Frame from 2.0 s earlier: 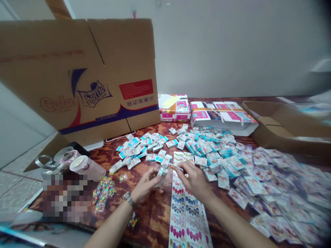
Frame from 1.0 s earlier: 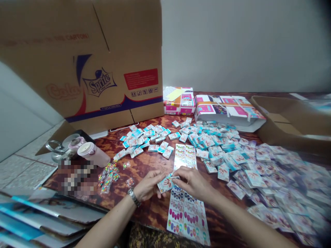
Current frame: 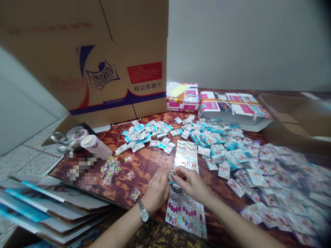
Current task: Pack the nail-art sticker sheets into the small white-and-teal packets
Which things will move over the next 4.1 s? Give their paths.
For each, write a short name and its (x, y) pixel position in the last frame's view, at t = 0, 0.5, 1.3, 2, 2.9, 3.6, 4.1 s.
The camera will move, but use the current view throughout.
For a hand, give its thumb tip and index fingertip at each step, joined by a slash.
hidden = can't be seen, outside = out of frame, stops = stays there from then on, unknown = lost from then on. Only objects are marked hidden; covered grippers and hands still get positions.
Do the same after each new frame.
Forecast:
left hand: (166, 184)/(172, 170) (166, 183)/(171, 168) (165, 183)/(170, 168) (168, 185)/(172, 175) (166, 182)/(171, 171) (166, 180)/(165, 163) (165, 181)/(167, 163)
right hand: (174, 176)/(172, 176) (174, 175)/(174, 178) (175, 175)/(174, 178) (175, 176)/(172, 167) (174, 174)/(168, 170) (173, 177)/(166, 170) (173, 179)/(168, 166)

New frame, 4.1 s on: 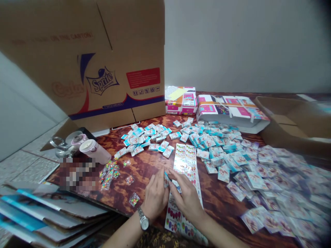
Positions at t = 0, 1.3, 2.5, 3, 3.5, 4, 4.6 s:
nail-art sticker sheet: hidden (179, 182) (187, 177) (175, 184) (176, 187) (168, 183) (151, 184)
left hand: (164, 185)/(165, 167) (175, 190)/(176, 176) (181, 184)/(184, 178) (173, 176)/(175, 179) (174, 181)/(178, 179) (168, 184)/(168, 178) (138, 187)/(138, 182)
right hand: (171, 184)/(166, 170) (191, 183)/(187, 170) (196, 166)/(190, 166) (182, 192)/(175, 193) (177, 182)/(175, 178) (176, 193)/(167, 188) (154, 182)/(154, 186)

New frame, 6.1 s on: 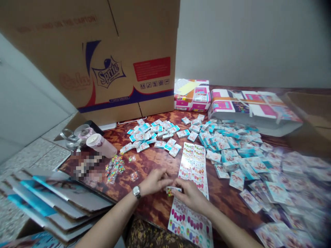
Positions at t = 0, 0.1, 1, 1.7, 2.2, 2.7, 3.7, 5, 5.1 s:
nail-art sticker sheet: (174, 189) (179, 184) (180, 166) (180, 174) hidden hidden hidden hidden hidden
small bag of colorful beads: (170, 193) (174, 186) hidden hidden hidden hidden hidden hidden hidden
small white-and-teal packet: (175, 150) (175, 150) (171, 167) (172, 176) (173, 176) (174, 178) (177, 178) (173, 176) (172, 176)
left hand: (173, 179)/(171, 176) (174, 164)/(173, 163) (168, 172)/(168, 161) (168, 180)/(174, 169) (168, 181)/(174, 173) (169, 182)/(175, 170) (171, 185)/(177, 175) (170, 182)/(171, 165) (170, 182)/(172, 165)
right hand: (174, 189)/(174, 192) (178, 183)/(179, 188) (181, 165)/(179, 167) (178, 176)/(179, 174) (179, 177)/(176, 175) (180, 178)/(176, 175) (179, 177)/(175, 176) (177, 180)/(173, 166) (176, 182)/(172, 167)

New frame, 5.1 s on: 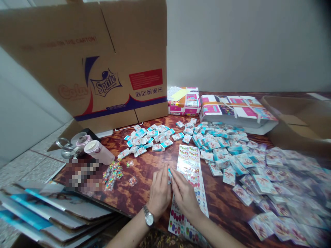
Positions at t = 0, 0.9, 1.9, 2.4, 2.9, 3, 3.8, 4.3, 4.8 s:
small white-and-teal packet: (169, 175) (197, 141) hidden hidden hidden hidden hidden hidden hidden
nail-art sticker sheet: hidden (184, 159) (176, 166) (171, 185) (171, 184) (169, 184) (160, 186) (159, 180) (168, 172)
small bag of colorful beads: (132, 181) (132, 181) (132, 181) (132, 181) (132, 181) (132, 181) (132, 180) (156, 184) hidden
left hand: (167, 181)/(168, 165) (173, 181)/(170, 164) (178, 190)/(173, 168) (171, 177)/(174, 180) (173, 185)/(173, 179) (170, 184)/(170, 178) (133, 178)/(131, 179) (153, 178)/(153, 182) (160, 164)/(160, 163)
right hand: (173, 181)/(169, 167) (196, 147)/(198, 138) (182, 178)/(175, 176) (178, 192)/(171, 193) (178, 182)/(174, 183) (177, 187)/(171, 186) (163, 184)/(164, 188) (160, 179)/(159, 181) (169, 170)/(168, 174)

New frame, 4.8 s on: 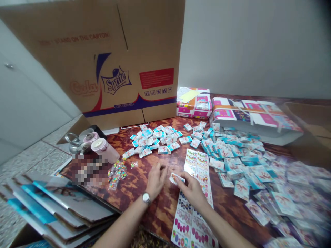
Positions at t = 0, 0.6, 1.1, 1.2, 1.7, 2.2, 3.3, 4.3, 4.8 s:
nail-art sticker sheet: (176, 179) (184, 175) (181, 178) (181, 180) (182, 185) hidden hidden hidden hidden
small white-and-teal packet: (162, 149) (168, 162) (174, 179) (175, 179) (175, 188) (176, 187) (175, 186) (172, 184) (172, 186)
left hand: (166, 168)/(166, 168) (165, 163)/(167, 160) (166, 185)/(171, 172) (167, 186)/(173, 173) (173, 194)/(176, 182) (169, 192)/(174, 180) (172, 193)/(176, 183) (169, 189)/(169, 171) (172, 190)/(169, 171)
right hand: (176, 177)/(175, 180) (183, 173)/(183, 177) (178, 176)/(178, 180) (177, 178)/(178, 181) (177, 185)/(177, 188) (178, 188)/(175, 188) (180, 188)/(174, 182) (177, 190)/(171, 178) (176, 191)/(173, 180)

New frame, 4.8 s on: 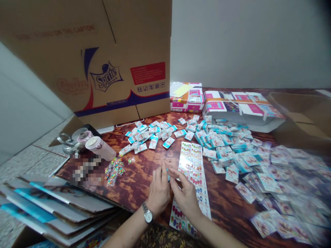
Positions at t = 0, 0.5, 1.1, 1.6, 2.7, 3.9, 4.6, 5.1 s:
small white-and-teal packet: (168, 176) (206, 131) hidden hidden hidden hidden hidden hidden
nail-art sticker sheet: hidden hidden (197, 175) (197, 183) (181, 184) (167, 178) (167, 179) (184, 172)
small bag of colorful beads: (131, 161) (131, 161) (131, 161) (131, 161) (131, 161) hidden (170, 184) (181, 173)
left hand: (168, 180)/(165, 162) (171, 179)/(169, 163) (179, 193)/(181, 181) (190, 195)/(185, 168) (182, 185)/(183, 180) (132, 162)/(133, 162) (168, 182)/(165, 179) (175, 147)/(174, 141)
right hand: (172, 179)/(168, 170) (201, 135)/(205, 129) (196, 180)/(192, 168) (199, 175)/(194, 175) (184, 179)/(181, 178) (171, 178)/(170, 181) (170, 179)/(170, 186) (185, 170)/(187, 176)

